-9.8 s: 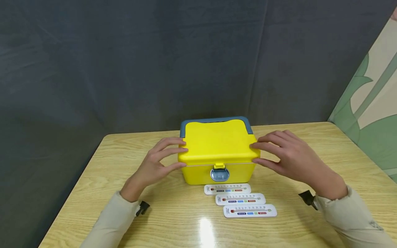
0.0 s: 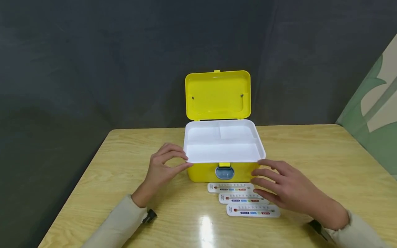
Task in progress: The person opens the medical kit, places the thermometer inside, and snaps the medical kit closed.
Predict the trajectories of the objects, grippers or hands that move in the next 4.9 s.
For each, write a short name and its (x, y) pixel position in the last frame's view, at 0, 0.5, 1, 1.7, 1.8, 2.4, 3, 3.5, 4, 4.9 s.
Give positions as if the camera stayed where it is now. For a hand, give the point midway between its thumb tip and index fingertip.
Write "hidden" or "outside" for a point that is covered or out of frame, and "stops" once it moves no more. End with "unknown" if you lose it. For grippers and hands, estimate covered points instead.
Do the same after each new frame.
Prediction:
white thermometer: (253, 211) (253, 211) (253, 210) (251, 215) (252, 215) (249, 219) (250, 221) (248, 218) (246, 208) (246, 199)
right hand: (259, 188) (260, 207) (263, 212) (264, 220) (263, 220) (260, 222) (261, 222) (258, 216) (257, 207) (259, 196)

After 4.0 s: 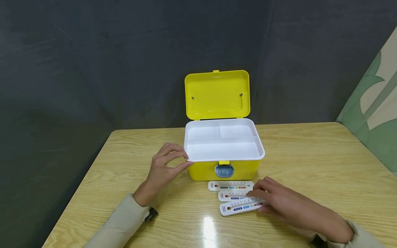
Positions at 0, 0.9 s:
white thermometer: (245, 205) (246, 196)
right hand: (257, 204) (259, 193)

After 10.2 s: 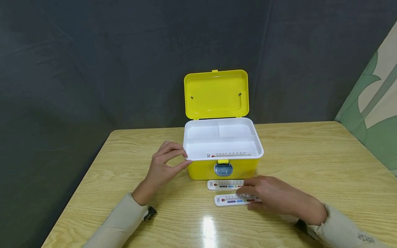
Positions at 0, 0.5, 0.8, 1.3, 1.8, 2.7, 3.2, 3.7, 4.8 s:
right hand: (248, 202) (249, 202) (254, 204) (256, 204) (256, 199) (253, 195) (253, 196) (250, 199) (251, 193)

